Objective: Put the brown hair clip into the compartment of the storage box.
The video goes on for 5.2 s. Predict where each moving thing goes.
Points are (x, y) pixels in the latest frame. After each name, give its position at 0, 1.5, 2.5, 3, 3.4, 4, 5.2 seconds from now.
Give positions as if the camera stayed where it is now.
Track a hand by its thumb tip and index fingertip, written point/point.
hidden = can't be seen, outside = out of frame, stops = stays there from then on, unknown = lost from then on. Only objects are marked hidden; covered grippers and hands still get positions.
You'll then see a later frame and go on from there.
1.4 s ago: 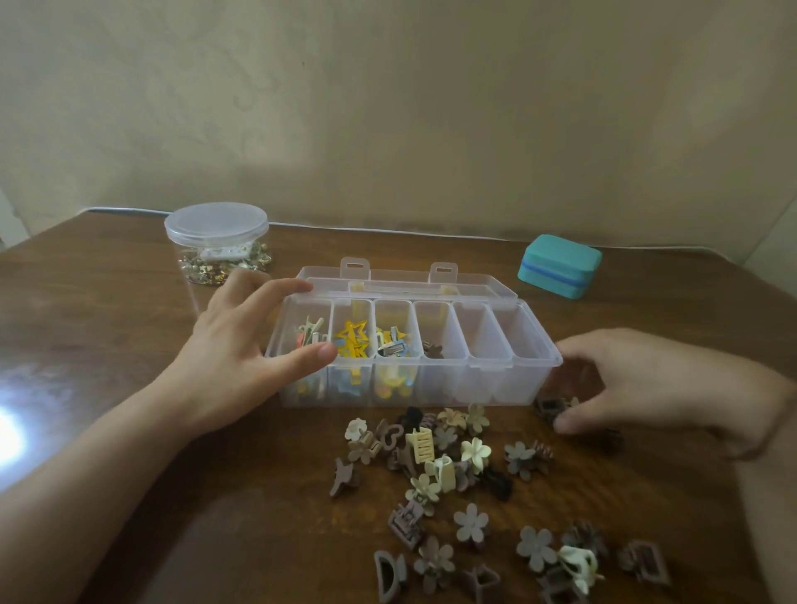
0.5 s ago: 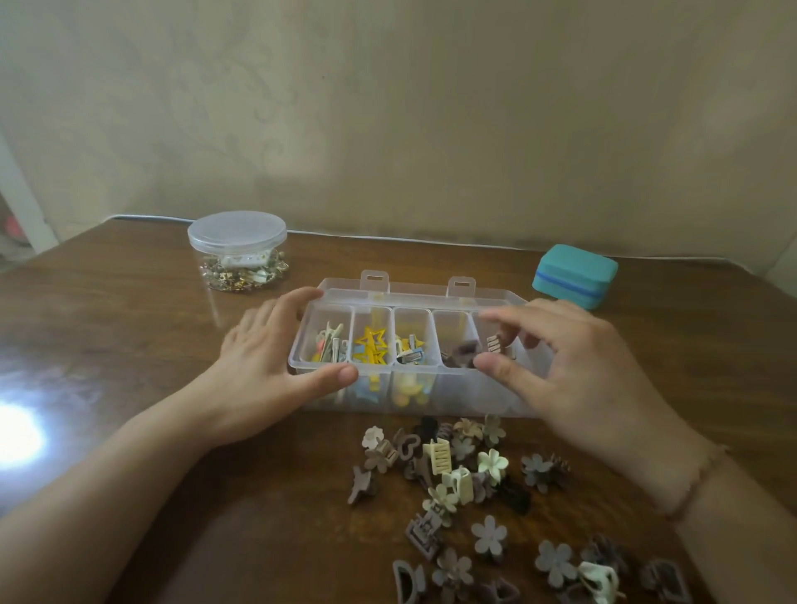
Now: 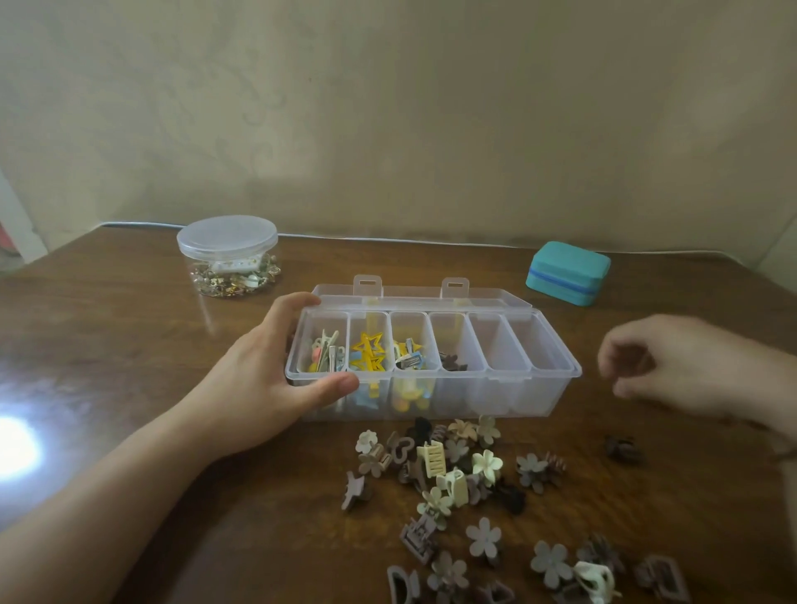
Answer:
small brown claw hair clip: (554, 466) (554, 466) (554, 466) (526, 360) hidden hidden hidden
beige flower hair clip: (487, 430) (487, 430) (487, 430) (487, 430) (485, 429) (495, 361) hidden
left hand: (352, 384)/(327, 296) (357, 375)/(345, 300) (347, 378)/(338, 303) stops
right hand: (610, 393)/(603, 384) (493, 331)/(490, 316) (488, 335)/(494, 323) (517, 373)/(521, 361) (476, 427)/(456, 402) (499, 338)/(498, 312) (490, 366)/(481, 345)

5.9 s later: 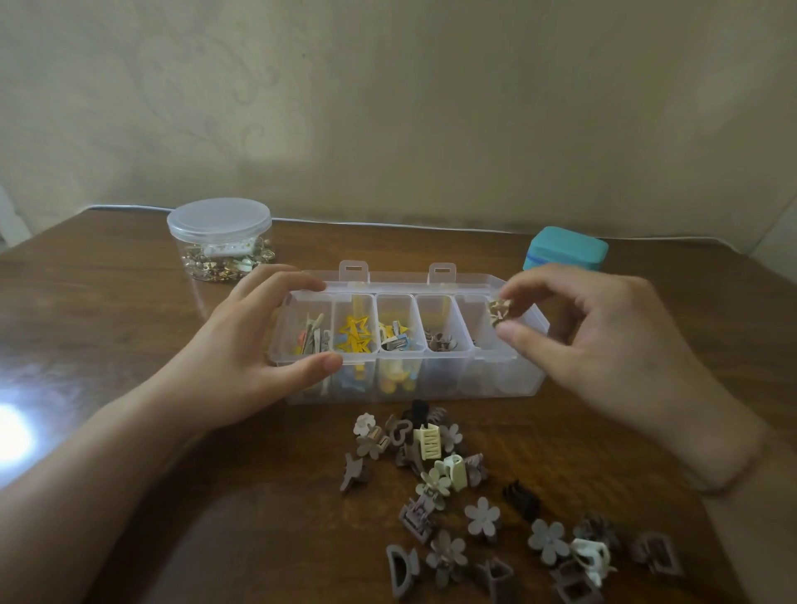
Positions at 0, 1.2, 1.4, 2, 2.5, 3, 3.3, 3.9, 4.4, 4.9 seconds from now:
dark brown claw hair clip: (437, 415) (437, 415) (437, 415) (455, 434) (480, 338) hidden hidden hidden hidden hidden
pale yellow rectangular hair clip: (428, 441) (428, 441) (428, 441) (428, 441) (428, 441) (444, 384) (473, 334) stops
cream rectangular hair clip: (453, 471) (453, 471) (453, 471) (453, 471) (453, 471) (453, 471) (453, 471) (459, 435) hidden hidden
left hand: (337, 358)/(330, 287) (331, 353)/(319, 275) (332, 355)/(318, 276) (331, 356)/(318, 278) (337, 349)/(328, 279) (336, 352)/(325, 278) (336, 353)/(324, 281) stops
right hand: (496, 336)/(493, 298) (501, 323)/(506, 317) (451, 429)/(435, 400) (437, 435)/(437, 420) (478, 351)/(470, 334) (449, 396)/(432, 377) (499, 310)/(504, 295) (453, 430)/(436, 421) (473, 397)/(471, 389) (523, 299)/(525, 298)

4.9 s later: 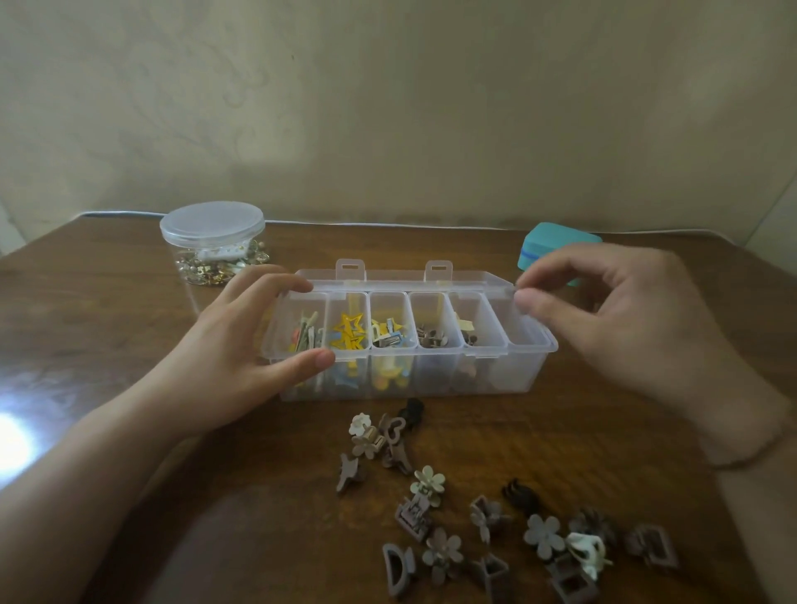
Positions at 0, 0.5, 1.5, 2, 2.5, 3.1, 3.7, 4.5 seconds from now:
dark brown flower hair clip: (592, 523) (597, 528) (608, 538) (511, 313) hidden hidden hidden hidden
brown square hair clip: (651, 545) (651, 545) (651, 545) (651, 545) (680, 555) hidden hidden hidden
left hand: (328, 355)/(315, 287) (327, 352)/(313, 286) (303, 349)/(299, 286) (302, 351)/(300, 293) (302, 357)/(305, 290) (297, 359)/(295, 286) stops
right hand: (513, 296)/(515, 294) (504, 513)/(473, 482) (598, 552)/(524, 506) (491, 322)/(493, 299) outside/(611, 576) (529, 402)/(517, 373) (549, 524)/(489, 501) (585, 526)/(536, 466)

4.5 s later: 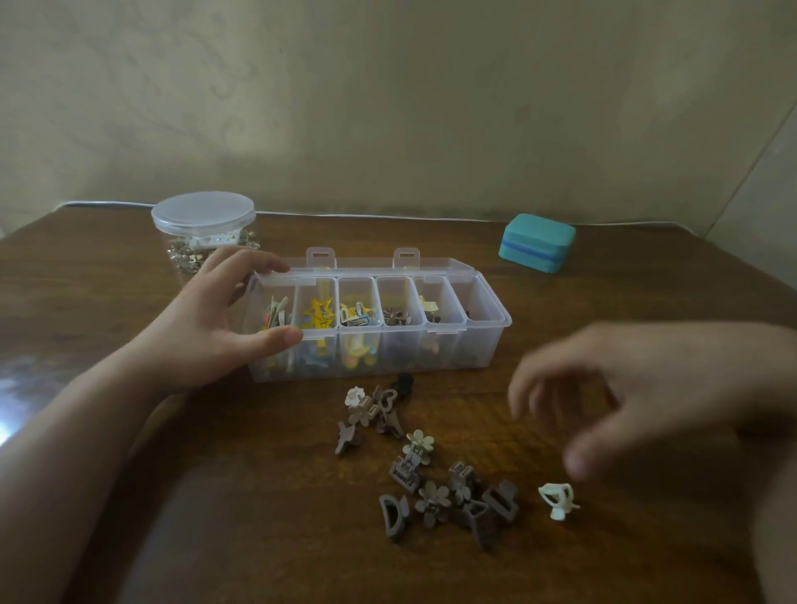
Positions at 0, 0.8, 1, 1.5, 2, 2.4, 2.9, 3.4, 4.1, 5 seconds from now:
dark square hair clip: (501, 501) (501, 501) (501, 501) (503, 476) hidden hidden hidden hidden hidden hidden
brown triangular hair clip: (478, 522) (478, 522) (478, 522) (478, 522) (478, 522) (490, 471) hidden hidden hidden hidden
right hand: (555, 467)/(514, 420) (490, 288)/(501, 284) (518, 507)/(472, 471) (512, 511)/(490, 481) (456, 366)/(474, 348) (480, 498)/(454, 466) (404, 327)/(400, 303) (311, 435)/(332, 409) (302, 346)/(303, 321) (461, 281)/(468, 286)

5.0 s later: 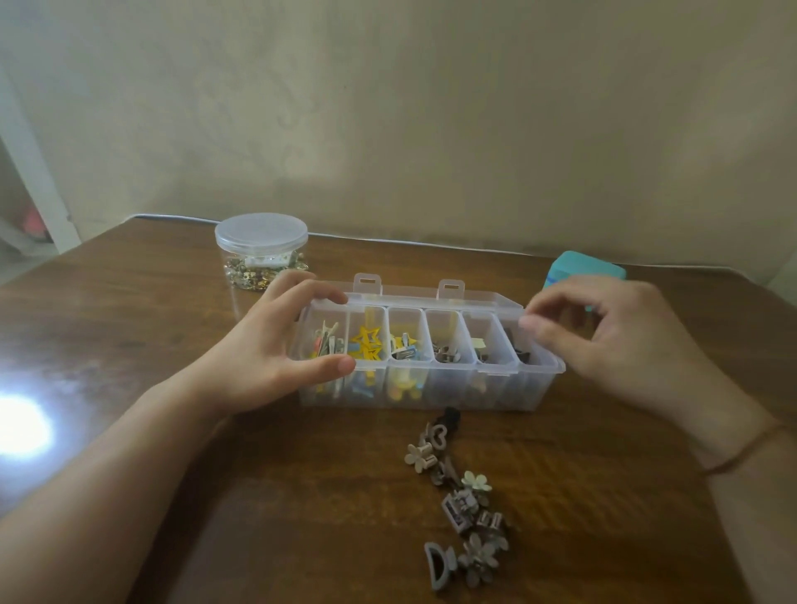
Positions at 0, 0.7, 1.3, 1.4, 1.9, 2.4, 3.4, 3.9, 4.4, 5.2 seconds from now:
brown heart hair clip: (435, 436) (435, 436) (435, 436) (434, 428) (442, 341) (442, 341) (442, 341) hidden hidden hidden
small black hair clip: (450, 420) (450, 420) (450, 420) (450, 420) (450, 420) (450, 420) (450, 420) (438, 381) (449, 352) (449, 352)
right hand: (520, 325)/(526, 331) (411, 453)/(408, 429) (391, 439)/(390, 393) (397, 424)/(391, 385) (432, 304)/(432, 297) (442, 438)/(438, 436) (452, 357)/(454, 350) (428, 394)/(417, 370) (432, 521)/(425, 468) (488, 465)/(458, 443)

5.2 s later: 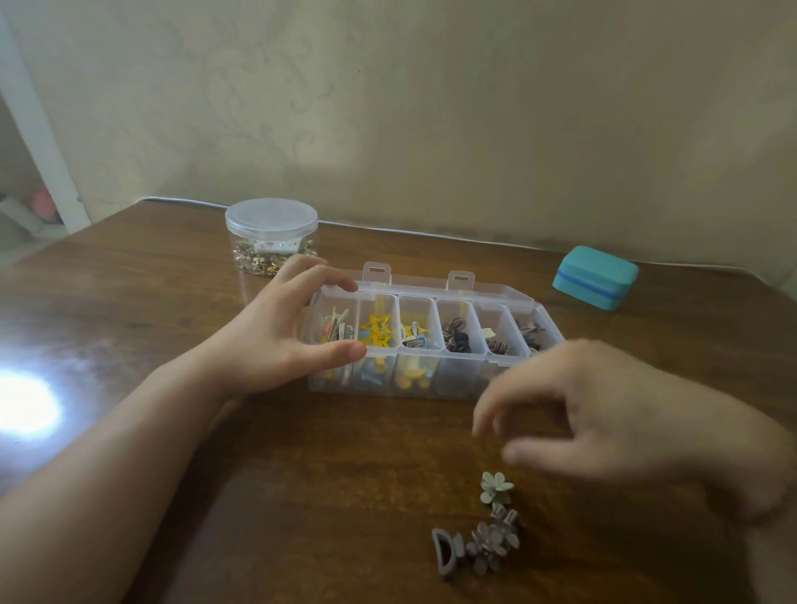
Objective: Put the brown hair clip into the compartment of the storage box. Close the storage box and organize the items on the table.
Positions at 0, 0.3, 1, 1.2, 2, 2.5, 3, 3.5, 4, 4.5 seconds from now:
pale green flower hair clip: (496, 487) (488, 463) hidden hidden hidden hidden hidden hidden hidden hidden
brown flower hair clip: (486, 544) (486, 544) (486, 544) (486, 544) (486, 544) (475, 531) (456, 315) (456, 315) hidden hidden
gray half-moon hair clip: (447, 549) (447, 549) (447, 549) (447, 549) (447, 549) (447, 549) (447, 549) (475, 478) hidden hidden
left hand: (364, 346)/(362, 286) (365, 347)/(363, 288) (364, 345)/(362, 288) (364, 347)/(364, 288) (363, 347)/(361, 287) (364, 348)/(362, 288) (363, 347)/(361, 287) (365, 347)/(363, 287) (316, 243)/(335, 252) (316, 234)/(327, 290)
right hand: (498, 454)/(468, 432) (488, 473)/(463, 447) (512, 548)/(456, 508) (516, 468)/(494, 463) (524, 289)/(525, 273) (470, 537)/(445, 508) (469, 291)/(476, 271) (448, 497)/(442, 486) (593, 257)/(568, 274) (641, 238)/(553, 279)

